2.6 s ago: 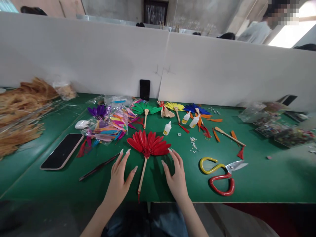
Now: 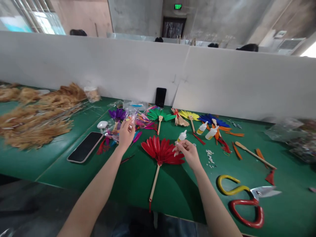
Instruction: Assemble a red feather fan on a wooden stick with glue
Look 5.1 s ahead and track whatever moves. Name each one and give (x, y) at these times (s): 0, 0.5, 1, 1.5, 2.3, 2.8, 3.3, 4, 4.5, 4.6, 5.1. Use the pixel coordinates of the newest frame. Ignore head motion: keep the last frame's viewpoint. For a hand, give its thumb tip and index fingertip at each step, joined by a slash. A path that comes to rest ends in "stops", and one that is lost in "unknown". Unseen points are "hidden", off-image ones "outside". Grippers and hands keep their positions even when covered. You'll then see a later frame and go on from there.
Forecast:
clear bag of mostly pink feathers: (131, 121) (124, 118) (136, 115) (155, 122) (171, 125) (170, 134) (169, 133) (169, 138) (161, 118) (162, 117) (171, 114)
left hand: (134, 124)/(133, 121) (122, 120)/(120, 116) (123, 123)/(124, 121) (141, 130)/(141, 117) (160, 116)/(162, 100) (157, 112)/(159, 116) (157, 113)/(158, 123) (160, 124)/(162, 124) (156, 112)/(163, 105) (155, 112)/(163, 105) (154, 111)/(155, 103)
right hand: (177, 144)/(178, 146) (177, 143)/(177, 145) (151, 126)/(149, 121) (158, 119)/(159, 120) (173, 120)/(172, 113) (174, 117)/(166, 119) (171, 117)/(164, 115) (174, 112)/(163, 110) (161, 129)/(157, 125) (165, 124)/(161, 118) (185, 119)/(186, 105)

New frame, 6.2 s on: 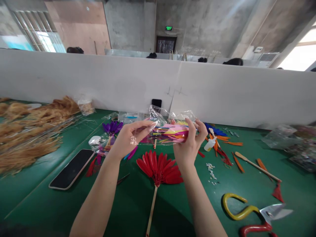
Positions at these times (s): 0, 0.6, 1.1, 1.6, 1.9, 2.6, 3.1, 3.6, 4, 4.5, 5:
clear bag of mostly pink feathers: (169, 132) (167, 131) (160, 133) (156, 133) (155, 133) (149, 136) (147, 136) (147, 132) (165, 131) (166, 128) (150, 126)
clear bag of magenta, orange and blue feathers: (110, 148) (110, 148) (110, 148) (110, 148) (110, 148) (110, 148) (110, 148) (110, 148) (110, 148) (110, 148) (107, 136)
left hand: (150, 130)/(156, 125) (148, 128)/(151, 125) (148, 124)/(148, 124) (141, 127)/(144, 126) (146, 130)/(148, 128) (142, 128)/(145, 128) (144, 124)/(144, 127) (140, 120)/(140, 124) (114, 113)/(119, 106) (99, 144)/(94, 138) (97, 139)/(95, 142)
right hand: (182, 136)/(185, 118) (181, 138)/(183, 120) (171, 138)/(173, 122) (171, 139)/(172, 123) (170, 141)/(172, 124) (162, 146)/(159, 131) (162, 145)/(158, 131) (161, 144)/(160, 130) (159, 136)/(162, 130) (162, 135)/(166, 128) (158, 136)/(159, 127)

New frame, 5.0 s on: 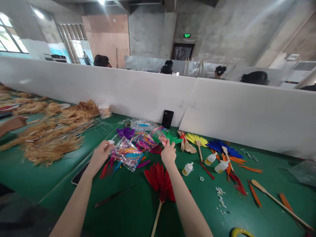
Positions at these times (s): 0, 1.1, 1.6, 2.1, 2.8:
clear bag of mostly pink feathers: (161, 138) hidden hidden hidden (163, 147)
clear bag of magenta, orange and blue feathers: (127, 153) (174, 153) (186, 163) (188, 163) (145, 145)
left hand: (113, 145)/(111, 147) (166, 157)/(166, 149) (187, 164)/(178, 171) (171, 165)/(166, 149) (142, 152)/(140, 150)
right hand: (167, 148)/(169, 139) (182, 159)/(177, 156) (177, 185)/(173, 161) (187, 165)/(178, 167) (175, 164)/(171, 154)

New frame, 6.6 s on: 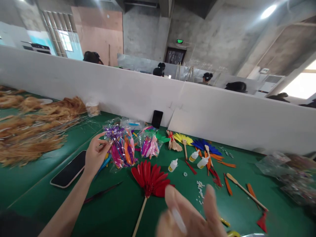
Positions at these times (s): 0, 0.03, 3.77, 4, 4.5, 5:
clear bag of magenta, orange and blue feathers: (122, 147) (122, 148) (117, 171) (119, 179) (131, 202) (158, 209)
left hand: (113, 143)/(106, 133) (112, 143)/(106, 133) (105, 166)/(98, 153) (105, 174)/(100, 159) (116, 191)/(110, 168) (141, 190)/(139, 171)

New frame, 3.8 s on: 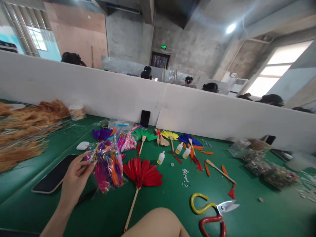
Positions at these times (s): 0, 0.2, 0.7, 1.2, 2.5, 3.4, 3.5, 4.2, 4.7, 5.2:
clear bag of magenta, orange and blue feathers: (108, 167) (110, 174) (122, 188) (147, 189) (142, 177) (141, 169) (140, 168) (141, 169) (142, 168) (146, 166)
left hand: (95, 163)/(87, 153) (96, 170)/(89, 158) (108, 179)/(101, 161) (131, 175)/(129, 160) (137, 165)/(137, 168) (137, 153)/(135, 159) (135, 151)/(135, 157) (134, 158)/(129, 162) (137, 153)/(129, 160) (136, 153)/(132, 160)

